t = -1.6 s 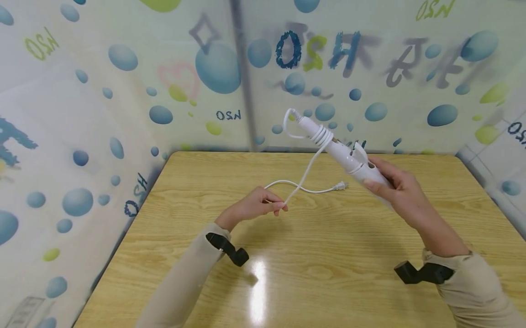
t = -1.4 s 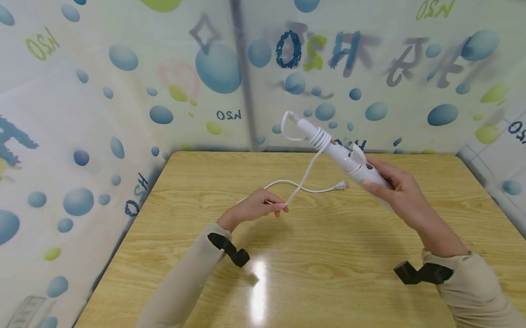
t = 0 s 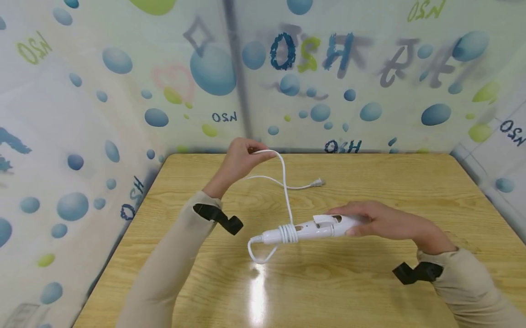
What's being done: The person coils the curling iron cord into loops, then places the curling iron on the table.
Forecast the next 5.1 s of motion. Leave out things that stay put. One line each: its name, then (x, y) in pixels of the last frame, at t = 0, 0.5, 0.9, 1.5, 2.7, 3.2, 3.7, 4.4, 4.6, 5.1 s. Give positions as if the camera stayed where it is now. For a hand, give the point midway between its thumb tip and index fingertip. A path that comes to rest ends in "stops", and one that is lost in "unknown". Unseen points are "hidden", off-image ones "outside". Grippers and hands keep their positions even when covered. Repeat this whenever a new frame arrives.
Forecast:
white curling iron with cord: (312, 230) (316, 219) (317, 200) (331, 158) (362, 141) (342, 165) (325, 216) (315, 231) (317, 224) (319, 196)
left hand: (270, 156) (278, 168) (285, 187) (292, 201) (273, 185) (273, 171) (275, 167) (278, 163) (282, 171) (288, 188)
right hand: (331, 222) (336, 214) (338, 202) (349, 168) (374, 155) (356, 176) (345, 211) (335, 223) (336, 219) (339, 200)

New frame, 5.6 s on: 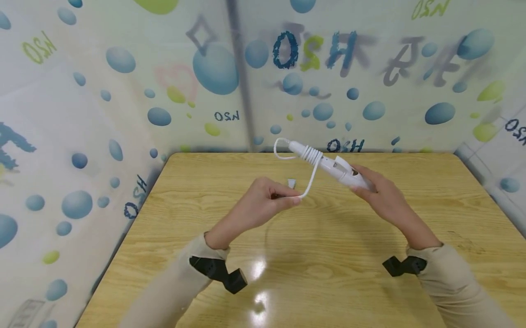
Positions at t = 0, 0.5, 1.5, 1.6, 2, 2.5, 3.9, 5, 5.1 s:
white curling iron with cord: (330, 166) (345, 150) (337, 173) (335, 180) (324, 213) (317, 229) (332, 164) (344, 156) (348, 152)
left hand: (297, 200) (286, 188) (274, 169) (273, 166) (274, 168) (276, 165) (301, 186) (290, 181) (289, 182)
right hand: (347, 175) (361, 161) (356, 180) (355, 185) (348, 208) (337, 222) (347, 173) (361, 165) (364, 164)

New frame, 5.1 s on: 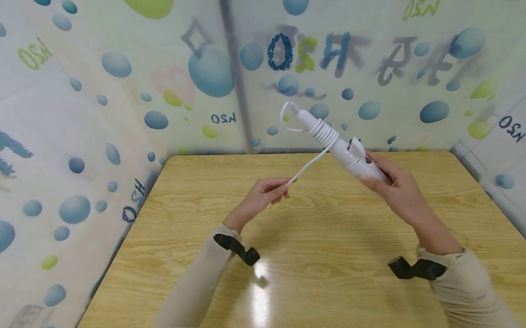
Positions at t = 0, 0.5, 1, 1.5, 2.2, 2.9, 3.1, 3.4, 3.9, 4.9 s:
white curling iron with cord: (343, 151) (336, 158) (318, 200) (312, 218) (316, 196) (308, 206) (306, 204) (304, 210) (309, 200) (335, 152)
left hand: (285, 183) (277, 180) (272, 176) (269, 169) (281, 174) (290, 170) (291, 169) (294, 168) (300, 174) (292, 185)
right hand: (358, 163) (354, 168) (340, 199) (332, 213) (333, 199) (321, 205) (319, 205) (315, 208) (319, 199) (348, 161)

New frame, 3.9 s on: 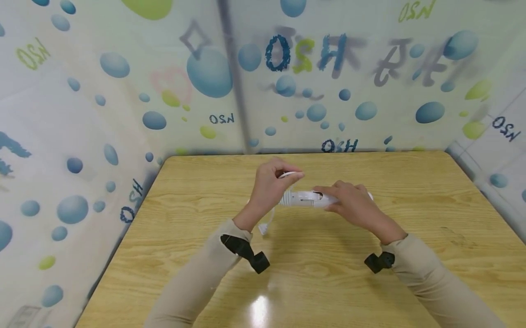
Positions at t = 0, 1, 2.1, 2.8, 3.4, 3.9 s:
white curling iron with cord: (307, 200) (332, 151) (332, 154) (314, 202) (307, 219) (309, 208)
left hand: (298, 173) (290, 184) (275, 181) (274, 167) (279, 165) (286, 169)
right hand: (317, 199) (345, 161) (347, 163) (331, 201) (322, 214) (323, 206)

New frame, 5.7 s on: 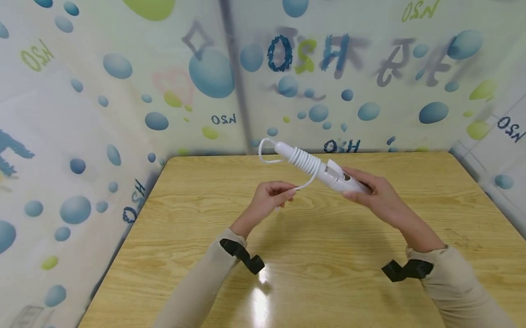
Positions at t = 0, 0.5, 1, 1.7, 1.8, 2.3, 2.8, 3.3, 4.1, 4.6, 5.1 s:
white curling iron with cord: (324, 173) (333, 170) (324, 180) (320, 198) (318, 204) (312, 228) (308, 215) (310, 186) (318, 175) (311, 200) (307, 228)
left hand: (291, 190) (280, 191) (283, 186) (281, 190) (284, 190) (285, 194) (292, 191) (297, 183) (293, 191) (292, 215) (284, 228)
right hand: (339, 178) (344, 175) (337, 184) (334, 199) (333, 203) (328, 220) (322, 213) (324, 191) (329, 181) (324, 200) (319, 222)

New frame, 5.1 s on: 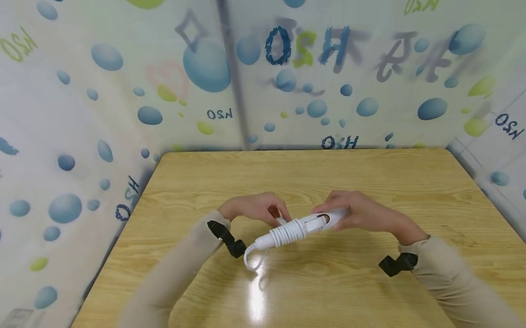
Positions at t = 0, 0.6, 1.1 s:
white curling iron with cord: (306, 227) (298, 218) (297, 219)
left hand: (282, 226) (279, 211) (277, 212)
right hand: (318, 221) (310, 220) (308, 216)

